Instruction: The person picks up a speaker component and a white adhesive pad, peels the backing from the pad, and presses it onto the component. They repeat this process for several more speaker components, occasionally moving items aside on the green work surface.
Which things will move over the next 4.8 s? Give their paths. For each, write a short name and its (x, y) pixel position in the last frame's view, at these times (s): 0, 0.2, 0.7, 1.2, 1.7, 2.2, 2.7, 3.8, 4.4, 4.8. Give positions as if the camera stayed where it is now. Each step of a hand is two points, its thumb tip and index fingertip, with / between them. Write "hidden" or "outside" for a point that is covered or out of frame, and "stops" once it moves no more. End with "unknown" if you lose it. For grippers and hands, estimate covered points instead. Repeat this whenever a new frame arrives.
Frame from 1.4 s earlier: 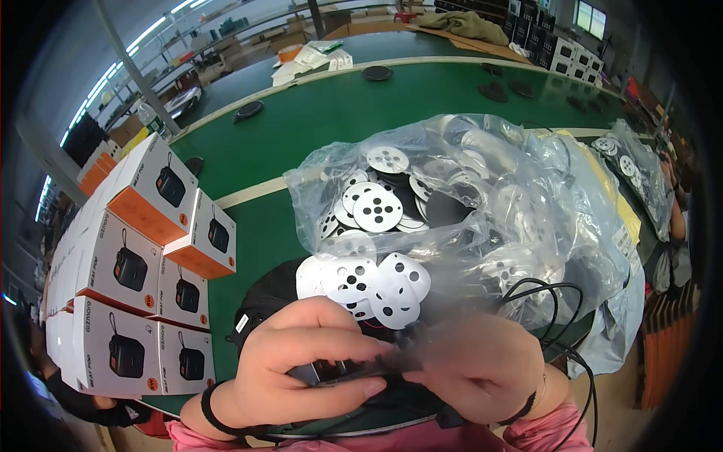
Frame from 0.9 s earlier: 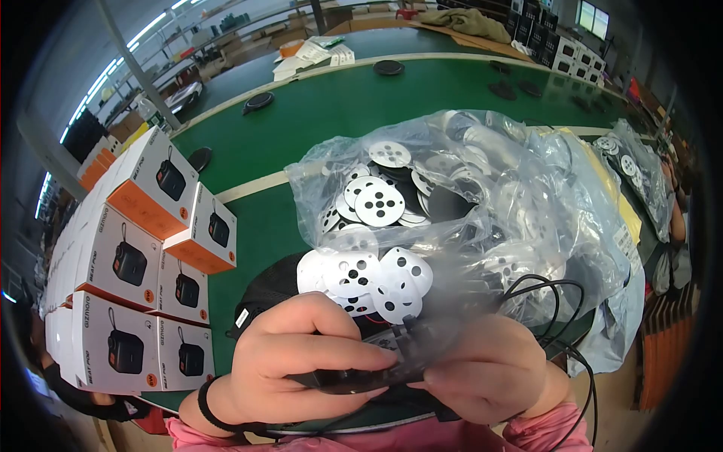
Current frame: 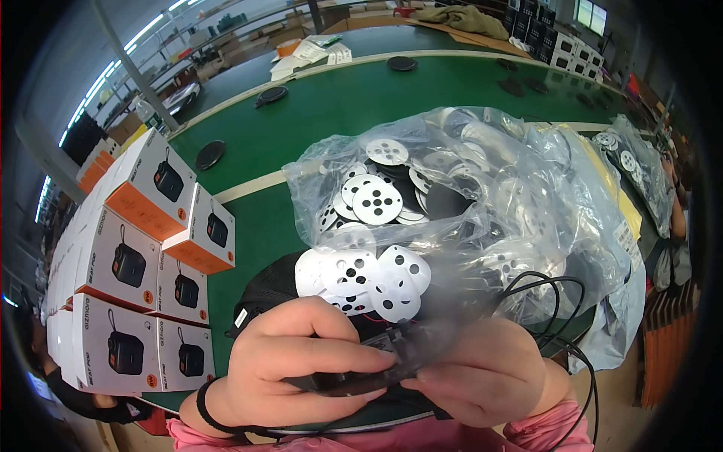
round black speaker component: (361, 371) (363, 371) (365, 343) (380, 338) (364, 332) (266, 133) (305, 122) stops
bunch of white perforated backing papers: (396, 282) (396, 282) (396, 282) (396, 282) (396, 282) (396, 282) (396, 282) (403, 266) (378, 294) (406, 281)
right hand: (416, 383)/(421, 376) (415, 379)/(420, 374) (404, 351)/(418, 336) (408, 320)/(411, 266) (407, 329)/(391, 260) (410, 325)/(389, 285) (423, 316)/(410, 275) (418, 264)/(407, 235) (379, 300)/(358, 254) (412, 278)/(405, 231)

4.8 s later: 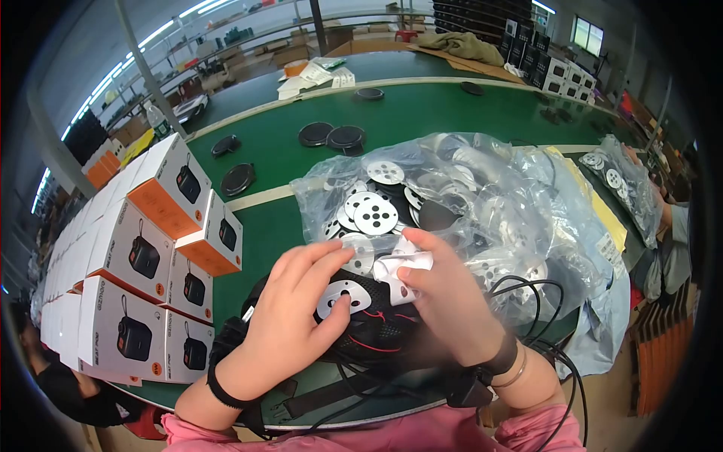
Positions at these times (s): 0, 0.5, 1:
bunch of white perforated backing papers: (401, 275) (398, 283) (393, 316)
single white perforated backing disc: (343, 299) (347, 317) (372, 351)
left hand: (346, 303)/(351, 261) (336, 306)/(342, 296) (363, 338)/(368, 315)
right hand: (406, 273)/(400, 235) (404, 297)/(380, 274) (404, 331)/(378, 308)

